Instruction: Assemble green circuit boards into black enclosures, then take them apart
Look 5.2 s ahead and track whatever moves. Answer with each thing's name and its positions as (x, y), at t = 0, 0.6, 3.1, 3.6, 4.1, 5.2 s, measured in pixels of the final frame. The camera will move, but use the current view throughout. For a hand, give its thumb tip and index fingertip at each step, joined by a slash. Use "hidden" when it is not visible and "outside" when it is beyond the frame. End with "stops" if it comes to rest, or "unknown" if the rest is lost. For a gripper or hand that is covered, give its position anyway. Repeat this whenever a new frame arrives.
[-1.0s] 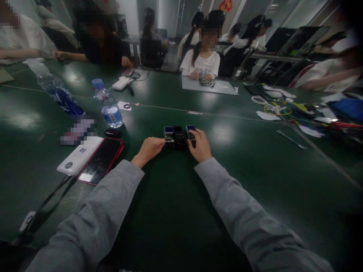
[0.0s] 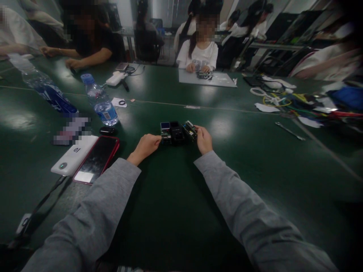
green circuit board: (191, 131) (190, 130) hidden hidden (288, 168) (195, 123)
black plastic enclosure: hidden hidden hidden hidden (283, 171) (194, 126)

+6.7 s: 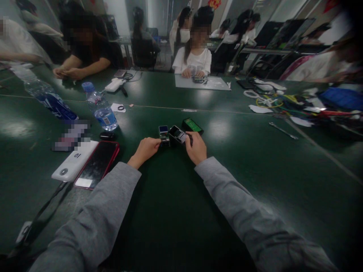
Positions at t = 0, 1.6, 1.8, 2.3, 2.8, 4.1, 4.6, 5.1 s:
green circuit board: (164, 135) (164, 135) (164, 135) (167, 137) stops

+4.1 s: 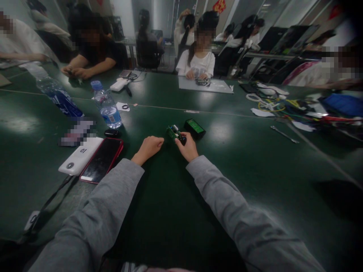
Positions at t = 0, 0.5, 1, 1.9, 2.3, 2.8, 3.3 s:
right hand: (176, 139)/(180, 134) (178, 136)/(180, 135) (176, 137)/(177, 136) (180, 135)/(181, 133) (181, 134)/(182, 136) (183, 134)/(182, 138) (174, 141)/(176, 131)

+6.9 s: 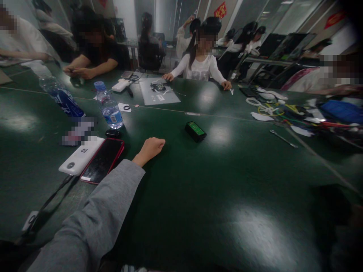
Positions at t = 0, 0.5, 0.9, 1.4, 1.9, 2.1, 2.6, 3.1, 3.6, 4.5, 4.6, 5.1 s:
green circuit board: hidden hidden hidden (203, 154) (182, 140) (180, 139) (180, 140) (180, 139) (180, 140) (179, 140) (178, 141) (175, 140)
black plastic enclosure: hidden hidden hidden (202, 157) (181, 143) (179, 141) (179, 142) (179, 142) (179, 142) (178, 142) (177, 143) (174, 142)

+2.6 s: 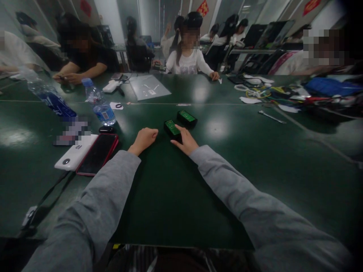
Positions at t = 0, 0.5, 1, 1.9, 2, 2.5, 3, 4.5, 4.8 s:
green circuit board: (187, 116) (187, 116) (187, 116) (187, 116) (187, 116) (187, 116) (187, 116) (178, 119) (178, 119)
green circuit board: (172, 128) (172, 127) (172, 128) (171, 128) (170, 129) (167, 128) (163, 127) (162, 121) (162, 122)
black plastic enclosure: (172, 130) (172, 130) (172, 130) (170, 130) (170, 131) (167, 130) (164, 130) (162, 124) (162, 125)
black plastic enclosure: (187, 119) (187, 119) (187, 119) (187, 119) (187, 119) (187, 119) (187, 119) (178, 122) (178, 122)
left hand: (152, 135)/(152, 139) (152, 135)/(153, 139) (152, 135)/(152, 139) (152, 136)/(154, 139) (152, 135)/(155, 138) (153, 135)/(155, 138) (160, 131)/(165, 127) (165, 133)/(166, 128) (165, 132)/(164, 130)
right hand: (171, 141)/(174, 124) (171, 141)/(176, 125) (171, 141)/(175, 124) (172, 142)/(175, 125) (173, 141)/(173, 125) (170, 139)/(171, 124) (167, 140)/(169, 128) (180, 132)/(177, 123) (179, 132)/(177, 125)

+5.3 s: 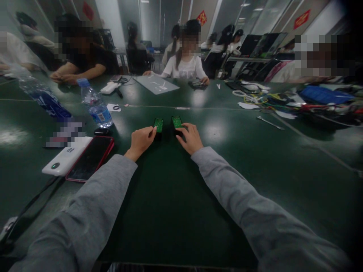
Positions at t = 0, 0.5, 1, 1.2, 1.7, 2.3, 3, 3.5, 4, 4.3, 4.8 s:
green circuit board: (176, 123) (176, 123) (177, 123) (171, 125) (169, 125) (172, 126) (183, 123) stops
green circuit board: (158, 125) (160, 125) (160, 126) (159, 126) (159, 125) (155, 125) (156, 125) (157, 125) (155, 127) (153, 128) (150, 129)
black plastic enclosure: (176, 126) (176, 126) (177, 126) (171, 128) (169, 128) (171, 128) (183, 126) stops
left hand: (157, 130)/(152, 136) (162, 136)/(160, 135) (162, 135)/(158, 136) (162, 135)/(158, 136) (162, 134)/(158, 136) (152, 125)/(149, 133) (159, 133)/(153, 122) (157, 133)/(156, 124) (161, 129)/(159, 125) (155, 128)/(152, 123) (150, 121)/(152, 123)
right hand: (177, 136)/(176, 129) (177, 136)/(175, 130) (177, 137)/(178, 131) (175, 139)/(174, 132) (173, 142)/(169, 133) (175, 136)/(178, 132) (183, 132)/(188, 125) (158, 142)/(161, 132) (162, 127)/(169, 119) (158, 128)/(161, 117) (161, 126)/(164, 113)

